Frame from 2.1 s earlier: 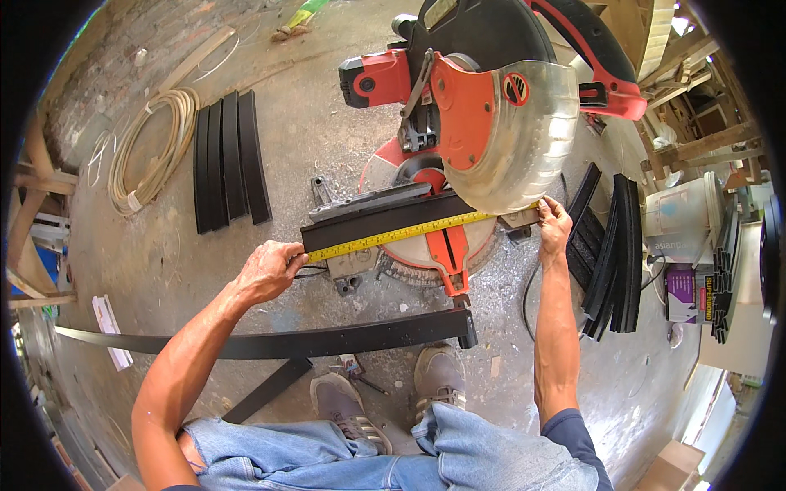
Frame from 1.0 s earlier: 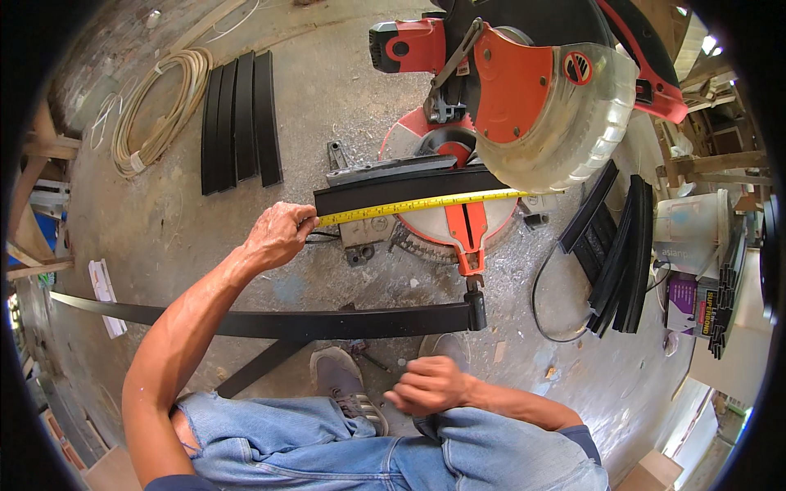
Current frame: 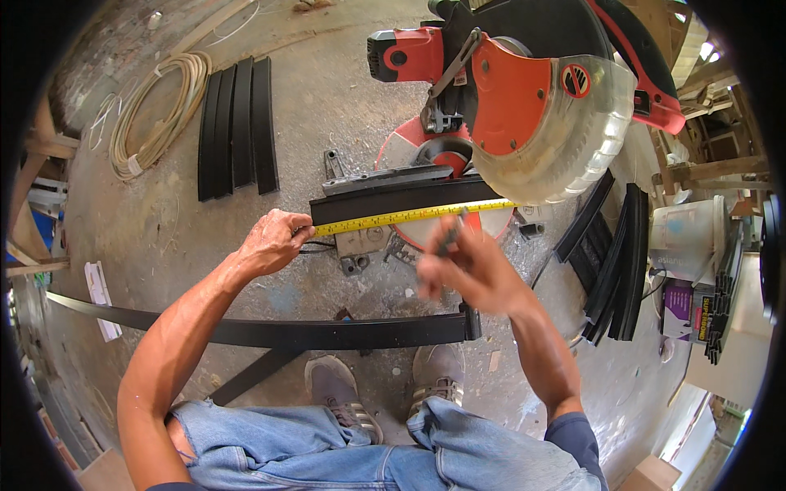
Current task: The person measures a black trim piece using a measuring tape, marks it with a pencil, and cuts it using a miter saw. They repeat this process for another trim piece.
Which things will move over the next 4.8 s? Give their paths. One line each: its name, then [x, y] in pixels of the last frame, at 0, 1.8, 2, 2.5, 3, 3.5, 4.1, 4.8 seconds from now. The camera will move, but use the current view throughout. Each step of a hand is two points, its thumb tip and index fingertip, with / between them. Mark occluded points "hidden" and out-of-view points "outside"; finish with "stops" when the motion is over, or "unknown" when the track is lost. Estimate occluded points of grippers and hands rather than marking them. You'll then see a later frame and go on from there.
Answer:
tape measure with yellow blade: [371, 221] [360, 226] [361, 226] [377, 238] [342, 265] [280, 263] [293, 263] [269, 270]
dark pencil: [447, 237] [405, 207] [406, 206] [523, 245] hidden hidden hidden hidden
black trim piece: [418, 196] [418, 196] [418, 196] [418, 196] [430, 200] [417, 204] [417, 204] [495, 185]
left hand: [312, 230]/[304, 235] [312, 230]/[306, 235] [311, 231]/[305, 235] [317, 250]/[304, 252] [326, 266]/[322, 266] [285, 271]/[280, 247] [292, 278]/[291, 248] [411, 213]/[420, 193]
right hand: [424, 269]/[429, 263] [384, 213]/[382, 208] [384, 212]/[383, 209] [500, 235]/[481, 238] [485, 222]/[472, 203] [442, 214]/[432, 187] [450, 213]/[440, 185] [517, 204]/[511, 183]

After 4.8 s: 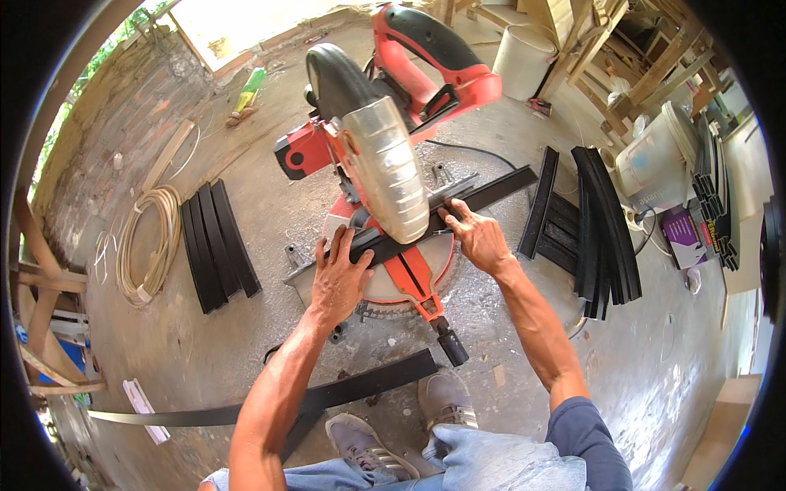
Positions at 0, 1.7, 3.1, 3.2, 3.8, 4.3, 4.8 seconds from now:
black trim piece: [440, 217] hidden [468, 184] stops
red and black miter saw: [366, 150] [396, 184] [402, 227] [401, 228] [401, 231] stops
right hand: [461, 227]/[448, 210] [446, 101]/[444, 90] [481, 226]/[487, 177] [481, 227]/[489, 178] [480, 230]/[489, 178] stops

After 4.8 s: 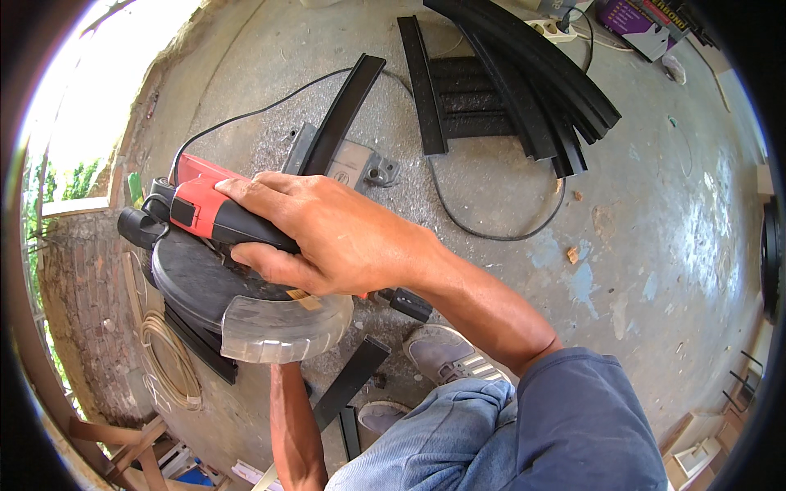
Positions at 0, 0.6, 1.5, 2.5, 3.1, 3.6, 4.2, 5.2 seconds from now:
black trim piece: [338, 119] [360, 91] [302, 238] stops
red and black miter saw: [243, 273] [210, 260] [227, 247] [221, 239] [215, 254] [207, 256] [209, 254] [213, 249]
left hand: [280, 304]/[267, 288] [293, 287]/[278, 272] [313, 257]/[298, 254] [311, 257]/[300, 250] [312, 264]/[300, 255] [309, 261]/[298, 249] stops
right hand: [247, 261]/[236, 183] [267, 226]/[266, 180] [211, 109]/[248, 167] [201, 114]/[250, 165] [187, 128]/[254, 176] [182, 140]/[252, 183] [186, 135]/[256, 183] [196, 133]/[253, 173]

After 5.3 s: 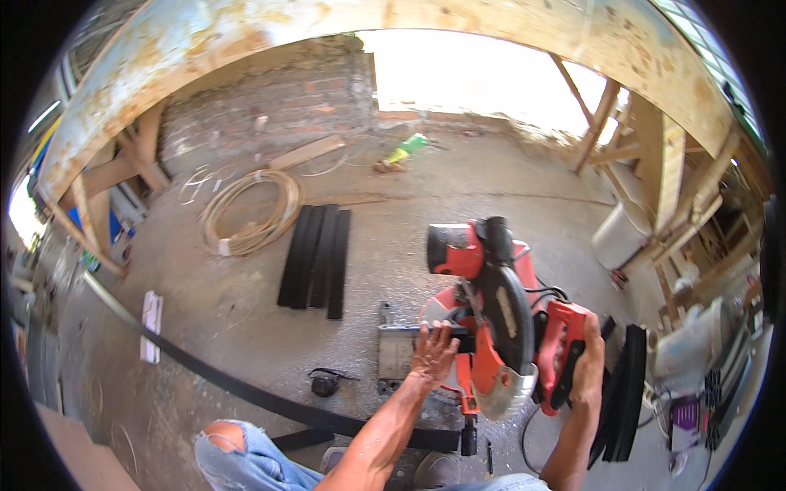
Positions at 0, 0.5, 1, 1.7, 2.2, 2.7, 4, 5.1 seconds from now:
right hand: [597, 314]/[563, 323] [604, 311]/[577, 325] [605, 310]/[577, 330] [604, 314]/[576, 334] unknown

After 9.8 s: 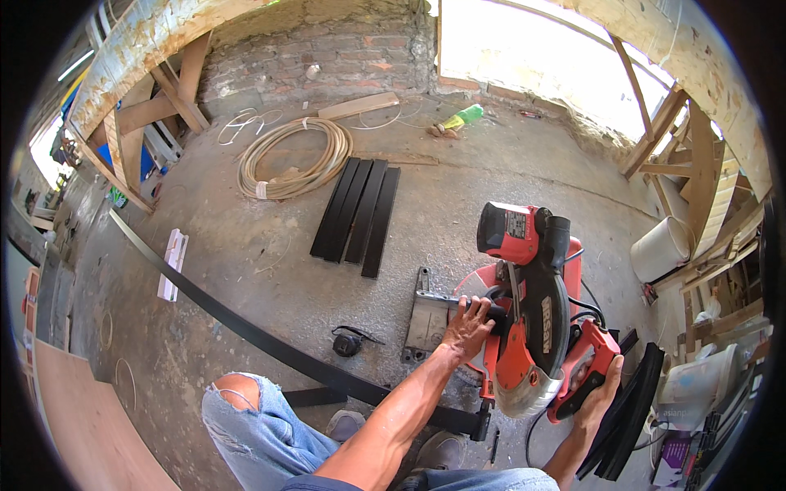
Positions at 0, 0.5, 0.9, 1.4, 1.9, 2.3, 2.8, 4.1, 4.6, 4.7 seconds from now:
black trim piece: [499, 319] [499, 318] [500, 317] [502, 316] [599, 348] [599, 348] [599, 348] [583, 347] stops
short black trim offcut: hidden hidden hidden hidden [491, 318] [477, 318] [461, 348] [518, 435] [507, 439] [536, 428]
red and black miter saw: [542, 317] [541, 318] [540, 319] [539, 321] [531, 326] [533, 308] [552, 284] [553, 257] stops
left hand: [481, 333]/[487, 324] [481, 333]/[486, 324] [481, 334]/[487, 323] [479, 334]/[487, 323] [477, 334]/[486, 322] [471, 336]/[473, 323] [445, 354]/[453, 343] [535, 354]/[551, 331] [549, 354]/[567, 333] [550, 355]/[568, 331]

